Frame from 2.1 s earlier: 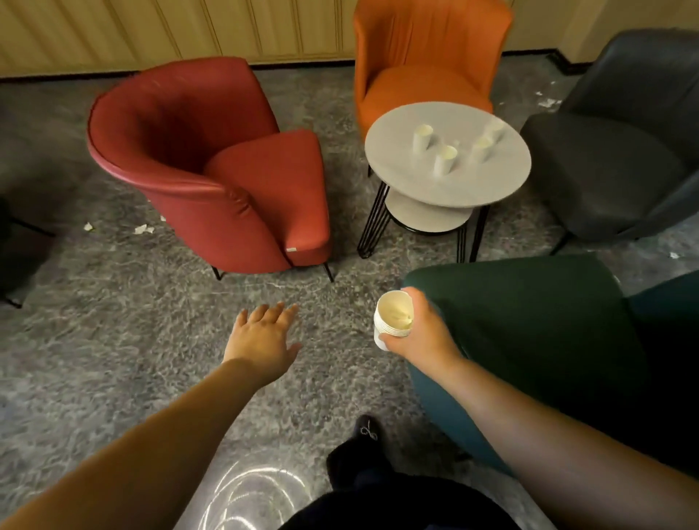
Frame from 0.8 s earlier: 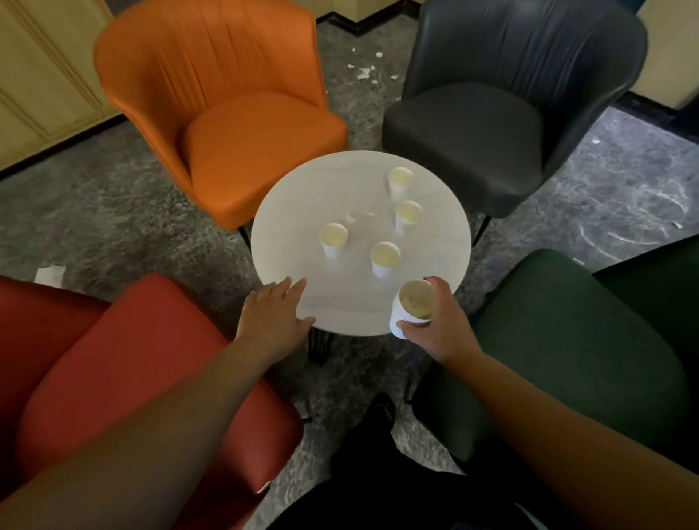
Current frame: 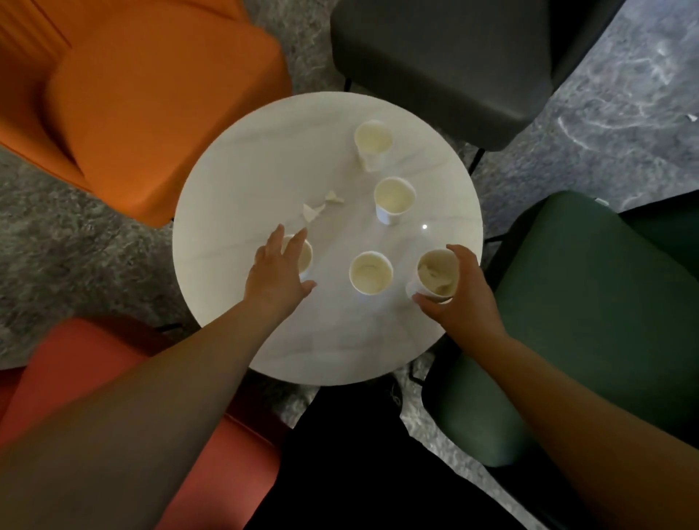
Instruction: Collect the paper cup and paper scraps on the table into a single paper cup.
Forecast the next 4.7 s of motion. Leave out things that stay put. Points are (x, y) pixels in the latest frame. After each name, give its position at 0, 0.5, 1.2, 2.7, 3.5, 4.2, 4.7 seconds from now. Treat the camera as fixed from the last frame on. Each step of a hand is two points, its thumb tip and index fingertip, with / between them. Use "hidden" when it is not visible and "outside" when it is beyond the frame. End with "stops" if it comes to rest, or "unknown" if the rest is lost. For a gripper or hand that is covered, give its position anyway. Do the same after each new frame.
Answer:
stack of white paper cups holding scraps: (435, 274) (431, 270) (431, 245) (429, 190) (423, 135) (382, 184) (383, 183)
white paper cup: (301, 256) (373, 257) (361, 205) (368, 109) (374, 198) hidden hidden
left hand: (314, 281)/(300, 228) (387, 277)/(367, 222) (384, 218)/(356, 167) (392, 115)/(358, 74) (381, 214)/(377, 169) (308, 224)/(296, 201) (313, 219)/(305, 216)
right hand: (411, 295)/(444, 245) (408, 289)/(442, 240) (408, 264)/(445, 220) (410, 210)/(436, 165) (406, 160)/(442, 107) (367, 210)/(385, 157) (366, 208)/(386, 157)

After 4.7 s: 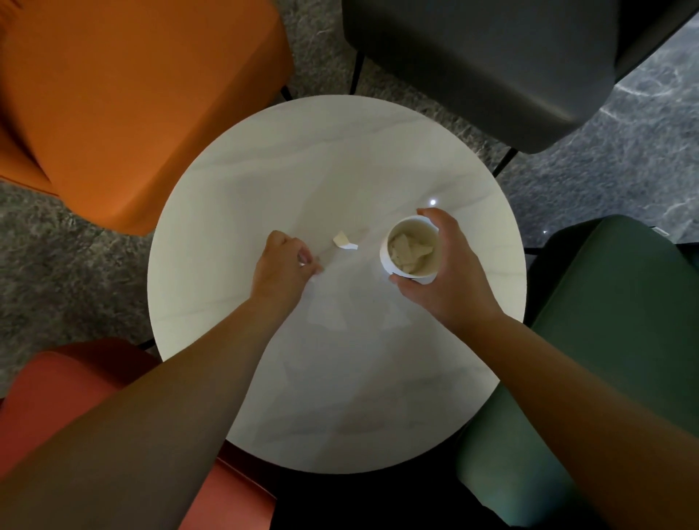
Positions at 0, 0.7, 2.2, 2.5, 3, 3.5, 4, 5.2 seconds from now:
stack of white paper cups holding scraps: (411, 249) (411, 250) (404, 255) (367, 313) outside outside outside outside
left hand: (319, 267)/(309, 265) (350, 251)/(345, 229) (298, 303)/(309, 301) (261, 386)/(251, 359) outside outside outside outside
right hand: (387, 280)/(417, 213) (390, 279)/(417, 215) (390, 291)/(408, 215) (359, 352)/(362, 271) outside/(217, 485) outside outside outside

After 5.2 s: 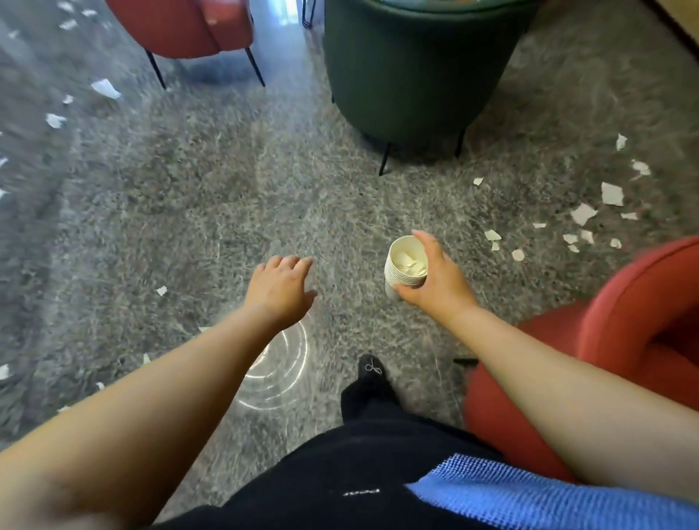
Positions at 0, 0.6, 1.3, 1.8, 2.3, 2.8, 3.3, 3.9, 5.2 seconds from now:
stack of white paper cups holding scraps: (406, 266) (305, 112) outside outside outside outside outside outside outside
left hand: (317, 286)/(310, 252) (237, 142)/(230, 119) (201, 26)/(198, 7) outside outside outside outside outside outside
right hand: (394, 287)/(413, 232) (297, 129)/(311, 84) (248, 8)/outside outside outside outside outside outside outside

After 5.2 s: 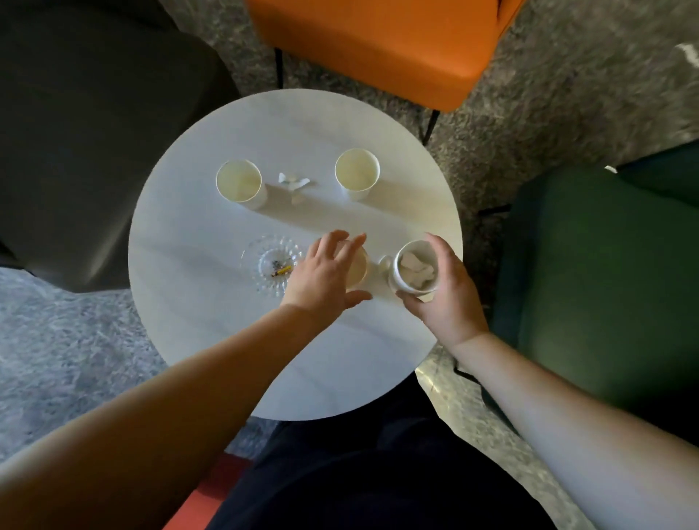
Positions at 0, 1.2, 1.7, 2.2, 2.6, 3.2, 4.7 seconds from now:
stack of white paper cups holding scraps: (415, 269) (387, 252) (397, 257) (428, 194) (376, 159) (363, 171) (364, 170)
white paper cup: (354, 266) (249, 182) (352, 162) (358, 188) (358, 188) hidden hidden
left hand: (366, 293)/(358, 233) (264, 199)/(242, 148) (366, 183)/(350, 122) (361, 218)/(356, 146) (298, 211)/(285, 163) (306, 199)/(300, 182) (299, 196)/(297, 182)
right hand: (397, 296)/(424, 237) (372, 278)/(399, 221) (380, 278)/(410, 225) (405, 217)/(466, 157) (363, 186)/(397, 121) (350, 200)/(371, 136) (353, 202)/(371, 134)

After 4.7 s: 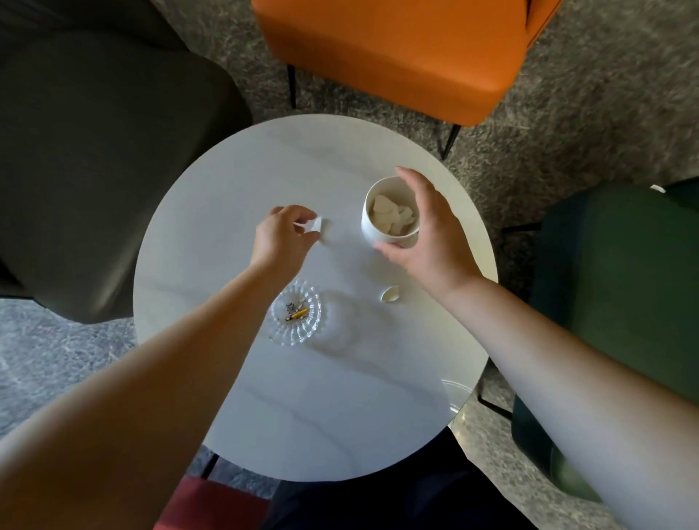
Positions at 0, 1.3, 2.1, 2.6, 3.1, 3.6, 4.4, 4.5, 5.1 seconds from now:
stack of white paper cups holding scraps: (390, 211) (406, 222) (411, 227) (411, 227) (412, 234) (413, 269) (304, 419) (272, 458) outside
rounded paper scrap: (390, 294) (390, 294) (368, 231) hidden hidden hidden hidden hidden hidden
left hand: (316, 233)/(312, 217) (383, 287)/(376, 274) (370, 225)/(360, 234) (356, 235)/(358, 210) (370, 273)/(384, 228) (320, 303)/(330, 262) outside/(212, 494) outside outside
right hand: (377, 246)/(398, 171) (395, 253)/(411, 180) (397, 259)/(414, 183) (398, 261)/(426, 181) (400, 273)/(417, 215) (395, 314)/(413, 247) (322, 475)/(291, 395) (295, 514)/(257, 437) outside

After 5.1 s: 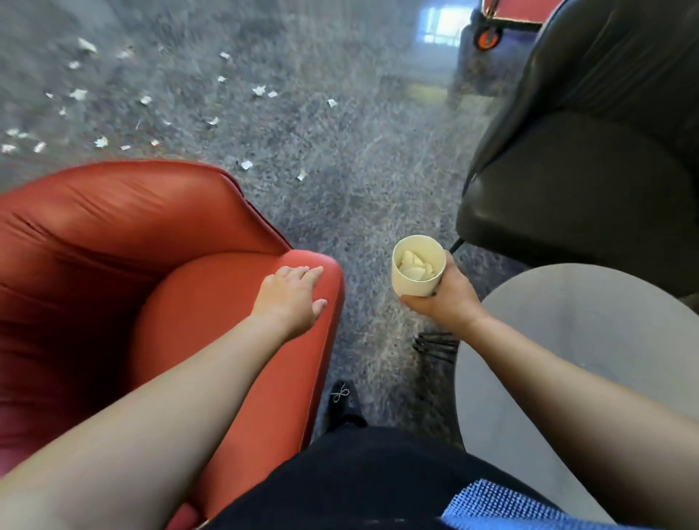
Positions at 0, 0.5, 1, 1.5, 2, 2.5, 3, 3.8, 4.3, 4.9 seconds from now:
stack of white paper cups holding scraps: (417, 266) (330, 161) (305, 53) (231, 8) outside outside outside outside outside outside
left hand: (325, 295)/(319, 260) (267, 219)/(255, 191) (263, 128)/(241, 110) (194, 85)/(172, 74) (103, 42)/(84, 34) (12, 5)/outside outside outside outside outside
right hand: (396, 298)/(414, 257) (321, 194)/(332, 154) (307, 79)/(300, 44) (234, 29)/outside outside outside outside outside outside outside

